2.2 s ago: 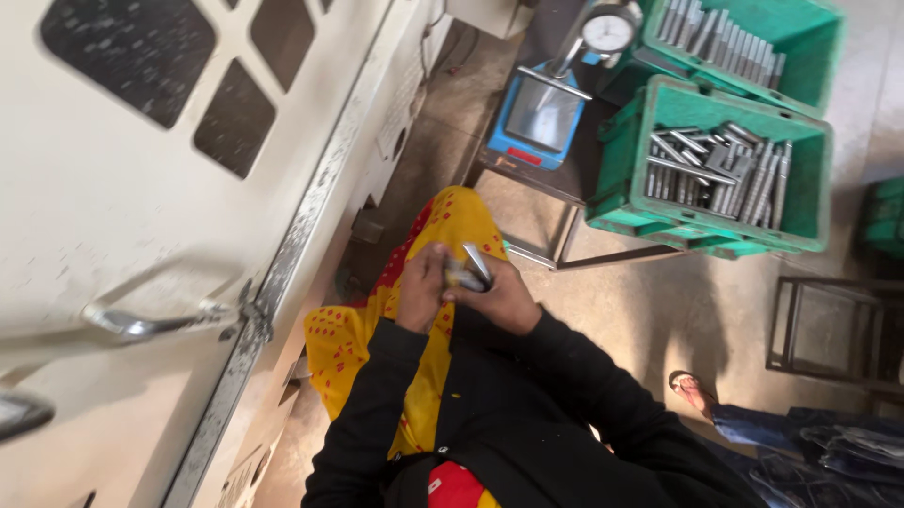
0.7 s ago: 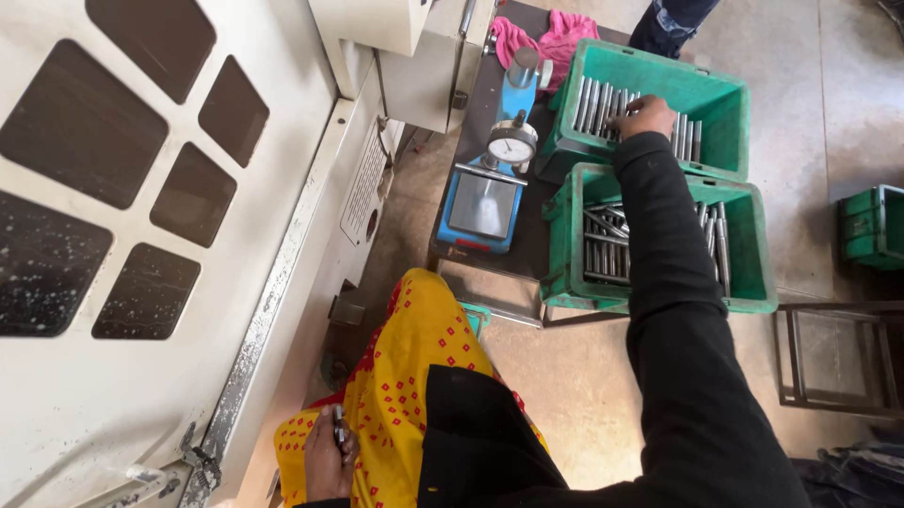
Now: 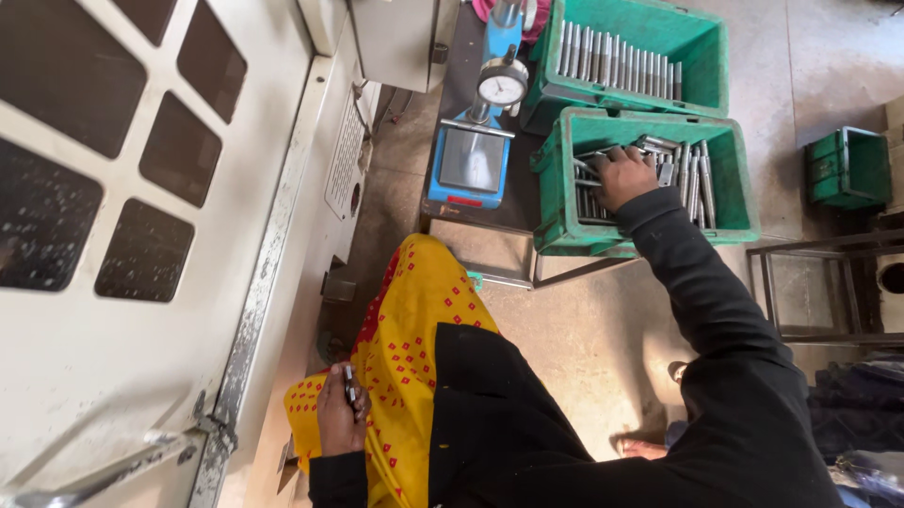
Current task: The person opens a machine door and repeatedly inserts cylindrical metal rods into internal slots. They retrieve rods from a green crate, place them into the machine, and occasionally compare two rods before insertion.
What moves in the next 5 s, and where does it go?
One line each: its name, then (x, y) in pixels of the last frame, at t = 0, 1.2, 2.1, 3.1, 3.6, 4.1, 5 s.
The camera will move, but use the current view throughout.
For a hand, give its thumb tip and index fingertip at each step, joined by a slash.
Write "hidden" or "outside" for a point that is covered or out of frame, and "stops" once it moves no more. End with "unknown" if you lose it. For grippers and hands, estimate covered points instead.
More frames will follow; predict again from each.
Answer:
machined steel rod: (600, 155) (541, 190) (395, 337) (373, 346) (502, 306) (605, 201) (676, 80)
metal snap gauge: (350, 388) (365, 378) (352, 351) (363, 361) (366, 361) (390, 344) (353, 382)
left hand: (335, 368)/(352, 371) (353, 350)/(369, 346) (344, 309)/(369, 312) (351, 319)/(381, 323) (353, 333)/(376, 337) (371, 321)/(391, 330) (330, 364)/(348, 367)
right hand: (599, 187)/(599, 163) (527, 217)/(517, 200) (421, 342)/(411, 333) (394, 347)/(386, 335) (500, 317)/(506, 330) (614, 192)/(598, 190) (713, 65)/(708, 64)

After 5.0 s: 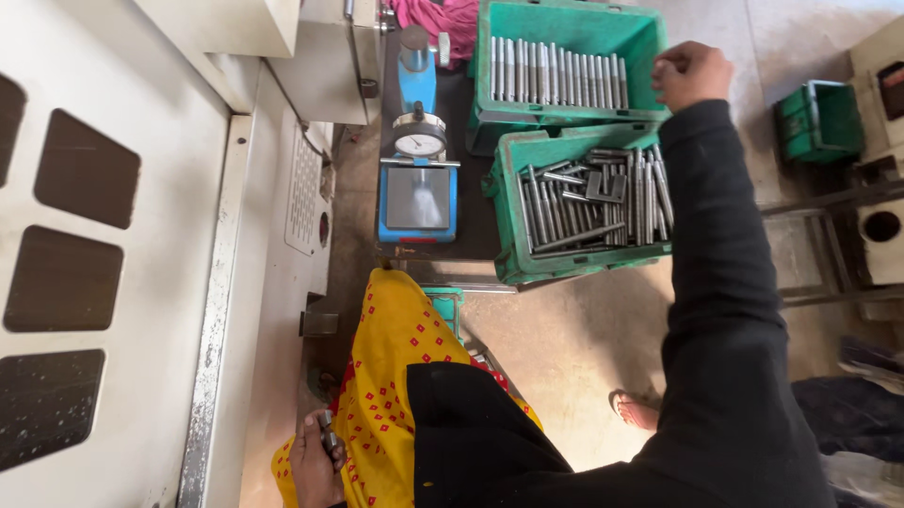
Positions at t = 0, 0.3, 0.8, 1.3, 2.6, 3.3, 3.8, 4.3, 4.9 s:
metal snap gauge: (331, 439) (341, 433) (317, 467) (334, 446) (384, 398) (517, 246) stops
dull steel rod blank: hidden hidden (656, 151) (583, 166) (369, 430) (298, 427) (244, 496) (271, 445) (293, 411)
dull steel rod blank: hidden hidden (667, 153) (591, 174) (378, 421) (301, 414) (242, 479) (293, 435) (298, 399)
left hand: (309, 416)/(329, 415) (321, 411)/(341, 410) (300, 447)/(322, 442) (321, 423)/(341, 417) (368, 398)/(379, 376) (271, 422)/(280, 398) (215, 469)/(229, 442) (270, 434)/(263, 414) (301, 404)/(290, 381)
right hand: (656, 58)/(651, 57) (631, 167)/(651, 151) (645, 148)/(658, 151) (590, 158)/(589, 154) (402, 382)/(389, 367) (361, 457)/(329, 413) outside outside outside

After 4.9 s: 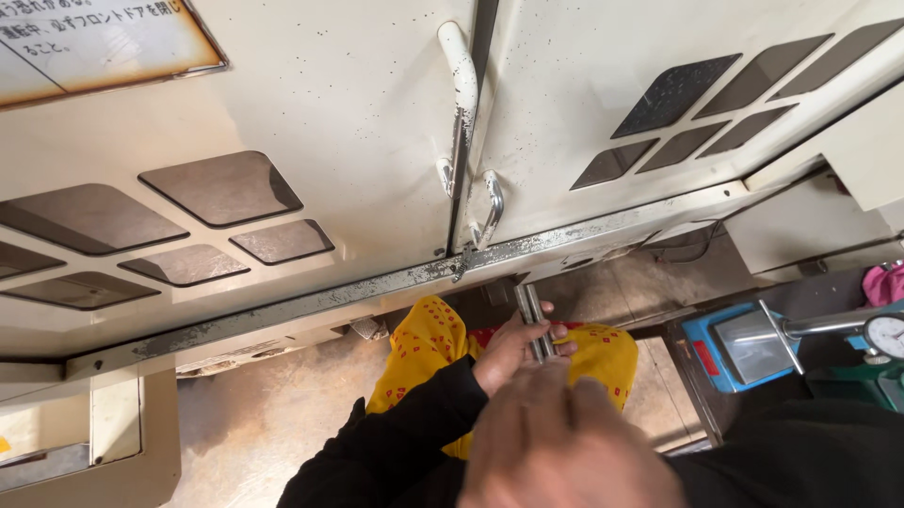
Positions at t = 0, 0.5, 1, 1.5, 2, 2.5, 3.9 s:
dull steel rod blank: (528, 319) (521, 304) (509, 317) (403, 262) (435, 242) (448, 236) (445, 264)
dull steel rod blank: (540, 319) (532, 302) (529, 315) (589, 277) (493, 234) (486, 240) (481, 253)
sliding machine door with long white handle: (240, 155) (240, 155) (240, 155) (240, 155) (260, 140) (254, 128) (267, 97)
sliding machine door with short chrome handle: (629, 106) (629, 106) (629, 106) (629, 106) (640, 79) stops
left hand: (542, 323)/(548, 307) (541, 324)/(548, 309) (518, 330)/(538, 309) (445, 201)/(445, 157) (482, 195)/(479, 149) (484, 191)/(467, 145) (488, 218)/(468, 159)
right hand: (518, 385)/(537, 367) (497, 381)/(512, 332) (506, 347)/(509, 313) (578, 276)/(556, 259) (453, 214)/(471, 219) (447, 216)/(463, 219) (449, 240)/(459, 236)

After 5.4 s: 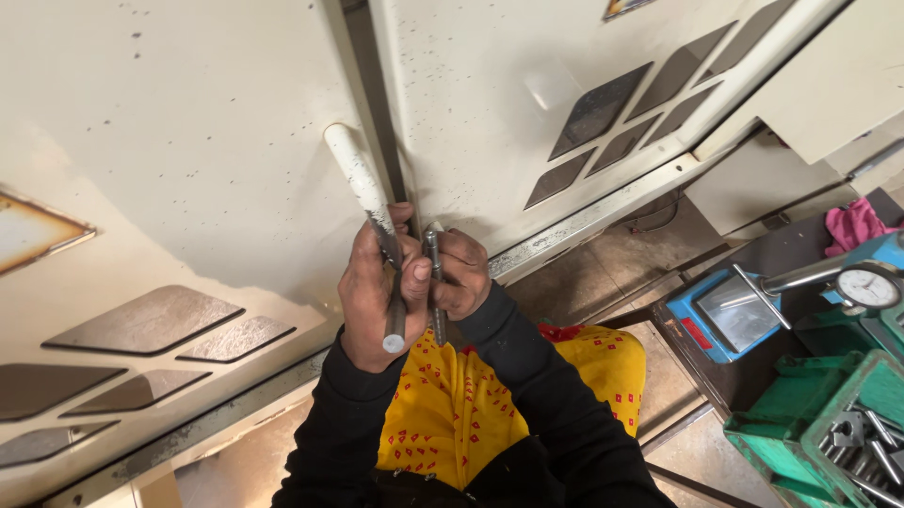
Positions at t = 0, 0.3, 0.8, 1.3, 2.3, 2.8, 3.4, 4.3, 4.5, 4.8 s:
sliding machine door with long white handle: (177, 212) (173, 221) (182, 229) (179, 218) (172, 219) (189, 218) (196, 221) stops
sliding machine door with short chrome handle: (558, 113) (547, 120) (540, 141) (539, 127) (536, 126) (535, 129) (523, 134) stops
left hand: (430, 258)/(394, 211) (431, 256)/(394, 208) (427, 257)/(385, 207) (427, 256)/(383, 205) (427, 257)/(384, 206) (427, 259)/(379, 211) (425, 264)/(372, 212) (428, 262)/(373, 214) (430, 266)/(376, 214) (432, 266)/(380, 217)
right hand: (402, 271)/(408, 269) (403, 273)/(410, 269) (400, 280)/(406, 262) (401, 275)/(405, 263) (404, 279)/(406, 264) (401, 279)/(401, 266) (396, 286)/(400, 274) stops

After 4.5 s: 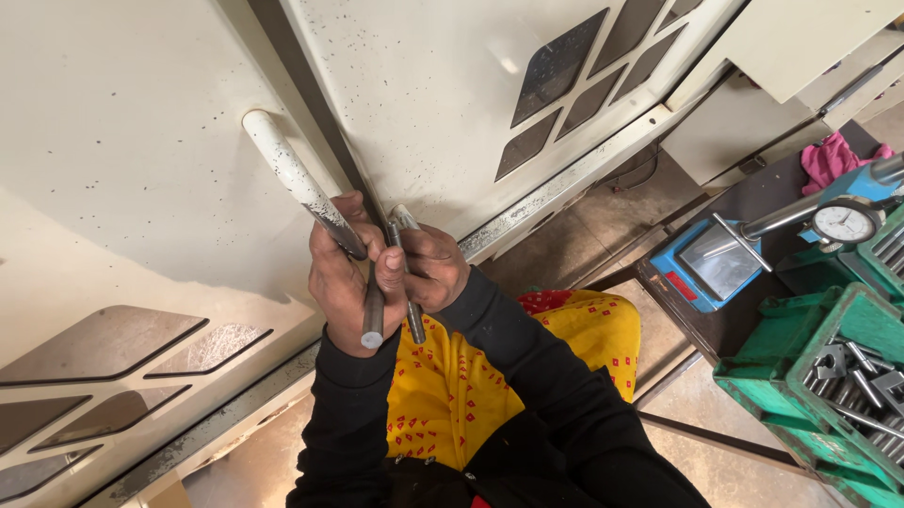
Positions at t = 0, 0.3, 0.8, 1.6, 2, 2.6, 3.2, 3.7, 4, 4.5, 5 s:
dull steel rod blank: (405, 282) (408, 283) (468, 266) (441, 252) stops
sliding machine door with short chrome handle: (483, 102) (485, 103) (505, 105) (510, 103) (513, 100) (513, 101) stops
right hand: (377, 276)/(382, 266) (378, 272)/(384, 267) (440, 260)/(444, 242) (400, 253)/(418, 228) (398, 257)/(419, 228) (398, 254)/(419, 227) (401, 254)/(422, 227) (406, 253)/(423, 228) (407, 252)/(423, 227) (402, 256)/(422, 228) (406, 248)/(426, 225)

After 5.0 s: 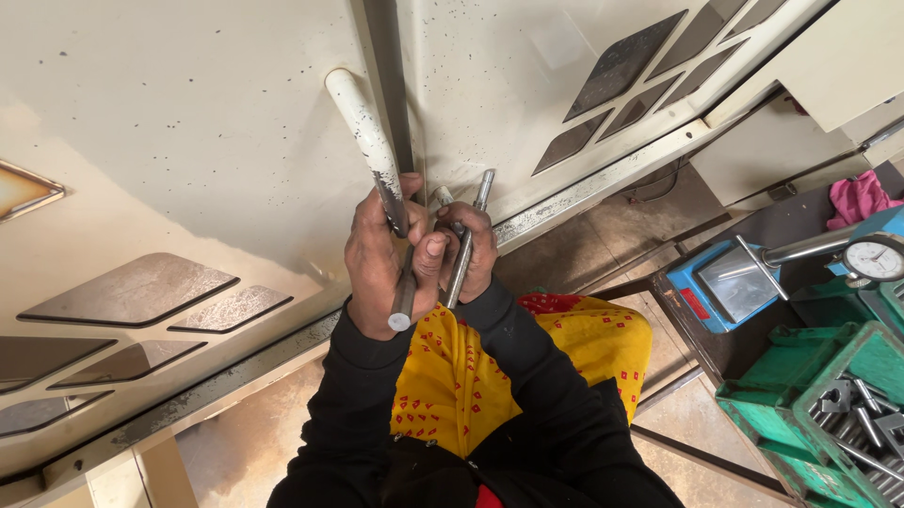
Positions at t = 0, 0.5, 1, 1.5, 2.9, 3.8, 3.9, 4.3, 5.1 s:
dull steel rod blank: (404, 291) (384, 305) (347, 312) (267, 319) (175, 144) (527, 290) (543, 291) (636, 274) (550, 197)
dull steel rod blank: (469, 240) (479, 233) (495, 218) (528, 190) (576, 178) (787, 336) (827, 348) (832, 341) (832, 341)
machined steel rod: hidden hidden hidden hidden hidden (541, 275) (557, 279) (637, 296) (755, 255)
sliding machine door with long white handle: (174, 198) (165, 213) (156, 229) (151, 263) (107, 373) hidden hidden hidden hidden
sliding machine door with short chrome handle: (565, 102) (565, 100) (584, 87) (616, 49) (641, 83) (491, 108) stops
left hand: (443, 230)/(397, 178) (416, 240)/(378, 204) (376, 244)/(351, 215) (270, 276)/(264, 254) (187, 123)/(174, 109) (546, 279)/(559, 265) (560, 287)/(573, 273) (650, 275)/(662, 269) (558, 197)/(568, 199)
right hand: (432, 232)/(455, 212) (452, 229)/(456, 210) (469, 219)/(472, 197) (504, 183)/(506, 166) (570, 176)/(573, 154) (783, 326)/(793, 316) (829, 359)/(845, 329) (642, 318)/(651, 304) (729, 254)/(745, 252)

